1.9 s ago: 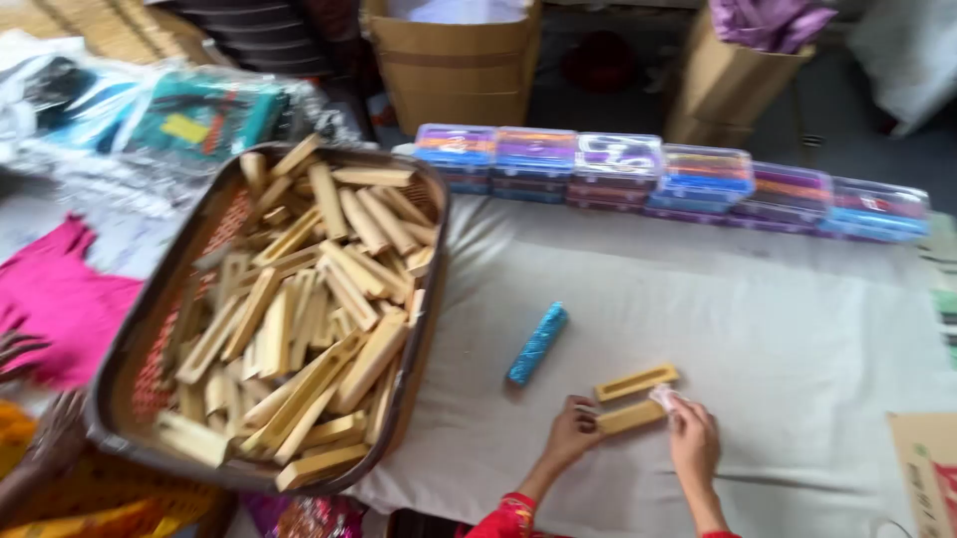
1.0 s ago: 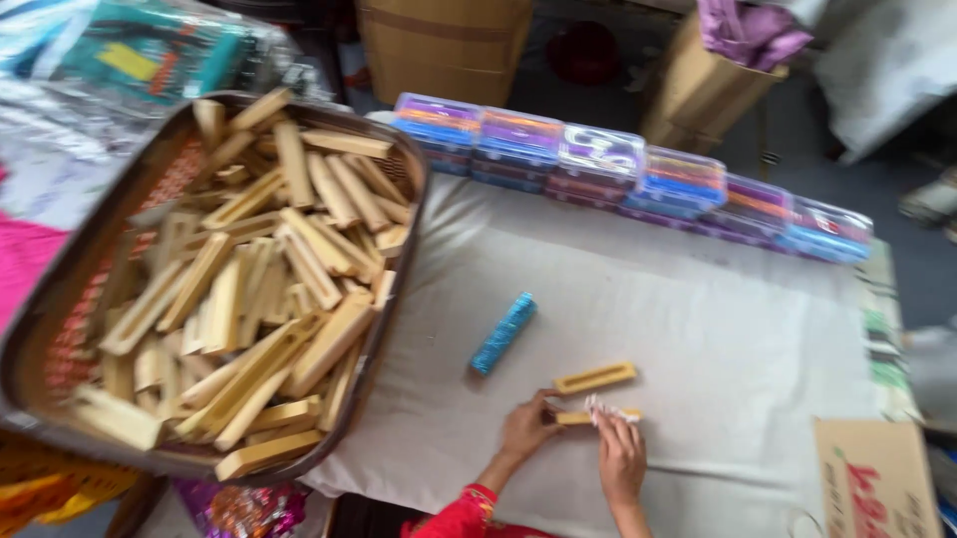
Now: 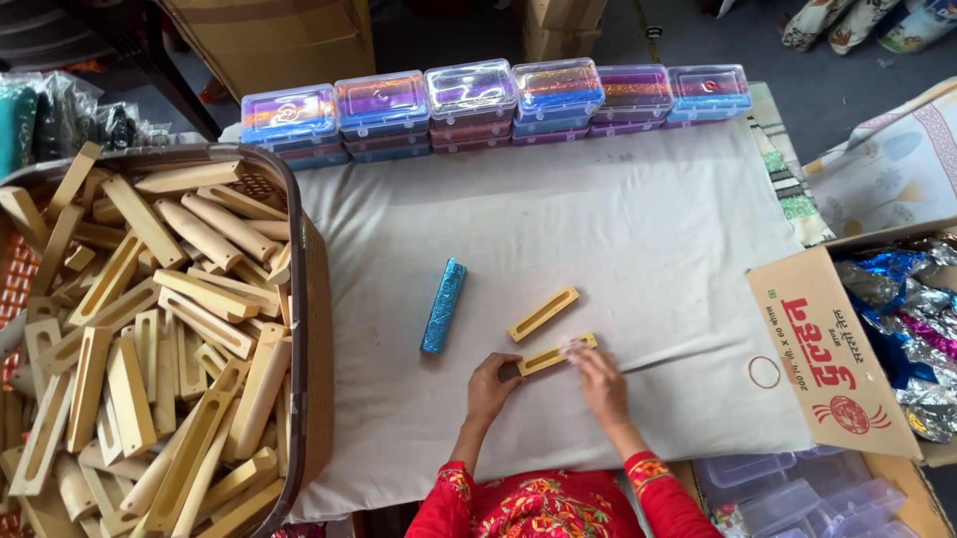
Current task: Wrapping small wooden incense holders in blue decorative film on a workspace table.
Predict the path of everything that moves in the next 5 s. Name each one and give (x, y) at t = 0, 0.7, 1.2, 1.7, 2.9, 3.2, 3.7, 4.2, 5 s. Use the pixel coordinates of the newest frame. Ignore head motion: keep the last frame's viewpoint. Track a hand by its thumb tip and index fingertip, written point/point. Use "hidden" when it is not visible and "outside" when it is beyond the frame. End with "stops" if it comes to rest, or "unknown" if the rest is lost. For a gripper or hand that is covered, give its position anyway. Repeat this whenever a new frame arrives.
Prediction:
slotted wooden incense holder: (555, 356) (551, 348) (550, 346) (541, 357) (543, 345) (549, 342) (551, 338) (558, 335) (553, 342)
small pinkish-white cloth: (574, 348) (570, 334) (576, 334) (570, 346) (569, 330) (525, 345) (523, 349) (529, 347) (559, 332)
right hand: (580, 365)/(573, 350) (568, 342)/(565, 333) (576, 340)/(574, 330) (574, 349)/(571, 336) (572, 333)/(569, 319) (545, 360)/(528, 346) (529, 366)/(520, 350) (536, 353)/(533, 343) (569, 348)/(548, 332)

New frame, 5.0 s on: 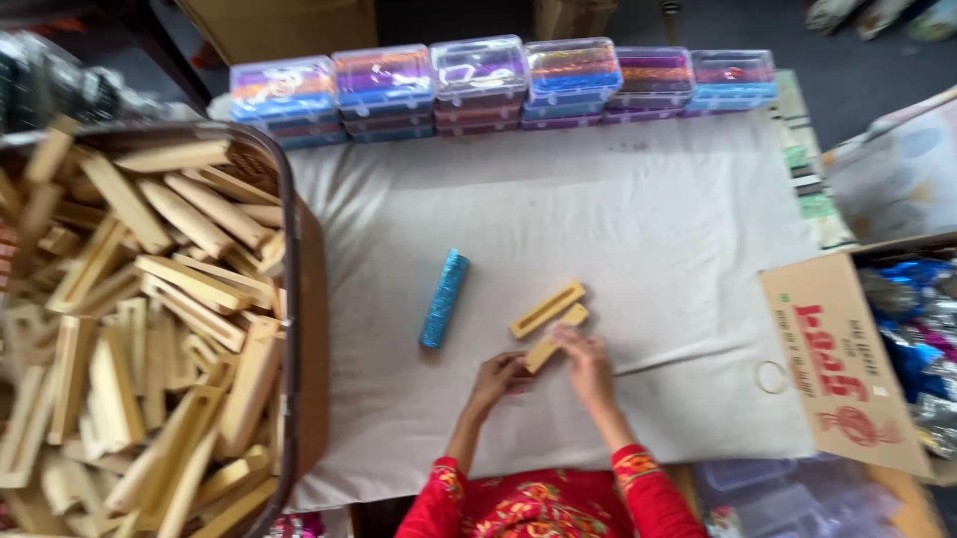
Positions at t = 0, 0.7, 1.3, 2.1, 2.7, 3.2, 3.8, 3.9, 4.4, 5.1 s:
slotted wooden incense holder: (555, 339) (554, 342) (552, 337) (554, 343) (560, 340) (551, 344) (543, 341) (545, 340) (558, 360) (559, 356)
small pinkish-white cloth: (562, 333) (558, 331) (589, 302) (521, 362) (528, 353) (581, 311) (572, 317) (576, 311) (571, 341) (590, 334)
left hand: (516, 358)/(523, 354) (520, 359)/(526, 357) (522, 355)/(524, 350) (519, 370)/(517, 354) (525, 371)/(515, 356) (528, 369)/(518, 356) (515, 370)/(503, 344) (517, 369)/(508, 346) (538, 385)/(532, 376) (534, 377)/(530, 361)
right hand: (572, 350)/(551, 333) (564, 354)/(550, 327) (591, 321)/(579, 297) (532, 373)/(525, 359) (543, 367)/(524, 350) (588, 322)/(581, 304) (580, 336)/(566, 314) (590, 324)/(579, 306) (578, 351)/(575, 333) (590, 349)/(583, 331)

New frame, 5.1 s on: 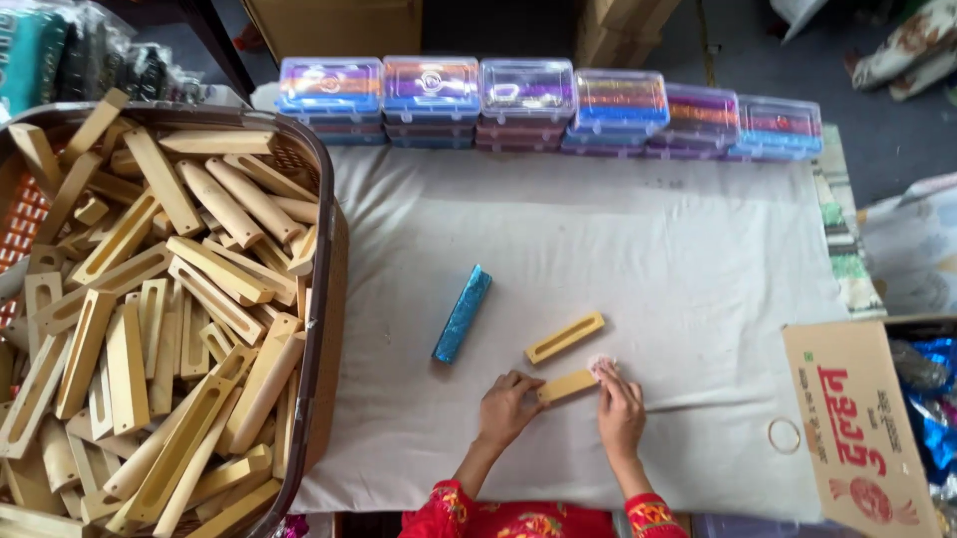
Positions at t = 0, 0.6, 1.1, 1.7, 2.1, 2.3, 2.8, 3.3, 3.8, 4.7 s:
slotted wooden incense holder: (570, 386) (561, 376) (555, 375) (563, 366) (560, 371) (558, 373) (553, 376) (539, 382) (535, 313) (538, 310)
slotted wooden incense holder: (565, 338) (565, 338) (565, 338) (565, 338) (565, 338) (565, 338) (565, 338) (565, 338) (565, 338) (571, 368)
small pinkish-white cloth: (603, 368) (582, 363) (585, 352) (603, 345) (569, 369) (579, 367) (582, 364) (610, 371) (602, 379) (540, 386)
left hand: (542, 403)/(540, 386) (531, 388)/(528, 373) (529, 389)/(525, 376) (529, 382)/(526, 367) (529, 389)/(520, 357) (531, 389)/(522, 361) (527, 390)/(521, 365) (507, 402)/(509, 382) (513, 348)/(504, 318) (530, 372)/(539, 383)
right hand: (601, 383)/(596, 364) (588, 377)/(584, 360) (591, 365)/(588, 347) (609, 357)/(605, 341) (564, 379)/(565, 363) (578, 372)/(580, 359) (583, 367)/(587, 353) (612, 383)/(615, 368) (606, 388)/(610, 372) (553, 403)/(546, 386)

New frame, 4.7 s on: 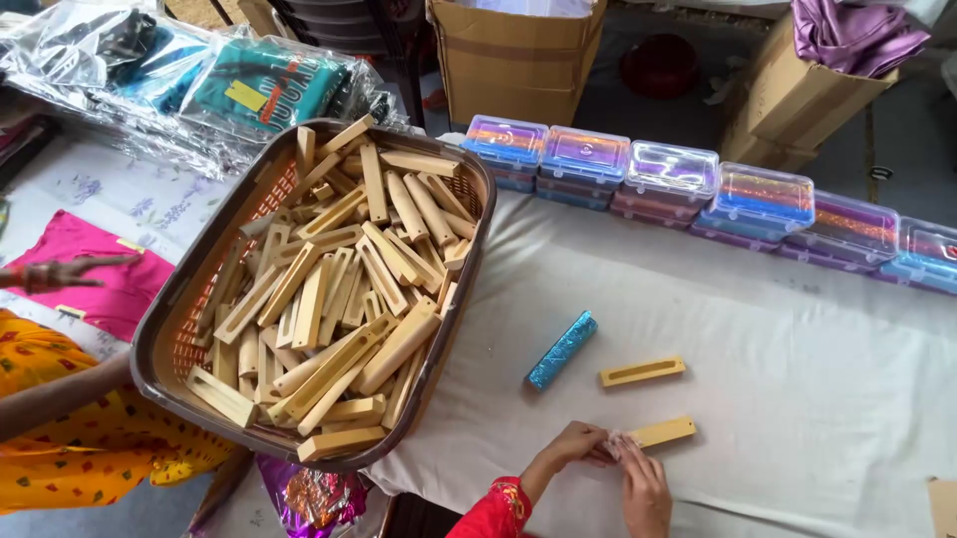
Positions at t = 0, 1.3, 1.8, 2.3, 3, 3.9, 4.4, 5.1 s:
slotted wooden incense holder: (655, 435) (639, 422) (646, 425) (652, 417) (652, 429) stops
small pinkish-white cloth: (618, 442) (667, 403) (657, 418) (701, 459) (676, 447) (646, 438) (623, 433) (687, 410)
left hand: (609, 428)/(616, 444) (605, 421)/(609, 432) (606, 421)/(610, 435) (615, 435)/(613, 423) stops
right hand: (628, 465)/(625, 444) (671, 420)/(666, 404) (660, 437)/(655, 420) (688, 479)/(693, 468) (678, 452)/(679, 440) (643, 446)/(645, 428) (627, 442)/(631, 426) (689, 428)/(687, 405)

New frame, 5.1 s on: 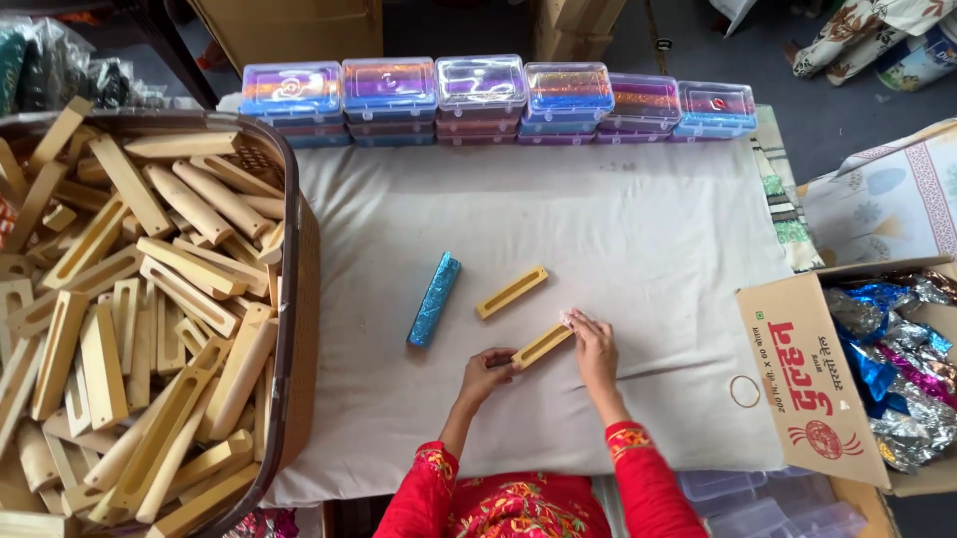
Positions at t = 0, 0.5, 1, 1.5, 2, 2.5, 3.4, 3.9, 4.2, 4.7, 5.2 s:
small pinkish-white cloth: (570, 318) (563, 338) (547, 346) (566, 330) (557, 345) (552, 336) (543, 346) (536, 347) (576, 322) (565, 330) (542, 346)
right hand: (576, 333)/(569, 314) (561, 351)/(552, 339) (539, 358)/(537, 350) (564, 341)/(562, 331) (556, 350)/(556, 337) (551, 346)/(547, 336) (534, 368)/(522, 350) (528, 373)/(515, 346) (577, 336)/(567, 318) (567, 340)/(565, 326) (544, 354)/(544, 340)

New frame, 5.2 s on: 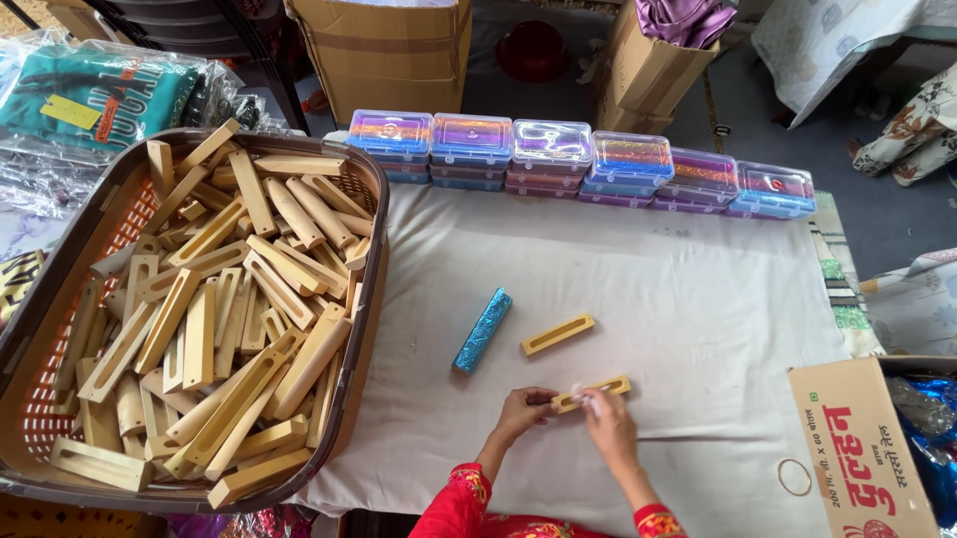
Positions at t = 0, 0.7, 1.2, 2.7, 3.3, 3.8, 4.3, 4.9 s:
small pinkish-white cloth: (583, 396) (623, 364) (626, 366) (599, 390) (610, 385) (628, 426) (626, 421) (551, 402)
left hand: (556, 406)/(556, 394) (554, 406)/(554, 394) (555, 406)/(555, 393) (555, 406)/(554, 393) (557, 401)/(554, 390) (560, 398)/(558, 384) (550, 398)/(552, 389) (542, 391)/(549, 406)
right hand: (585, 405)/(586, 390) (617, 389)/(609, 365) (623, 392)/(613, 366) (599, 396)/(595, 379) (608, 387)/(610, 373) (620, 428)/(626, 416) (613, 422)/(622, 414) (555, 413)/(549, 400)

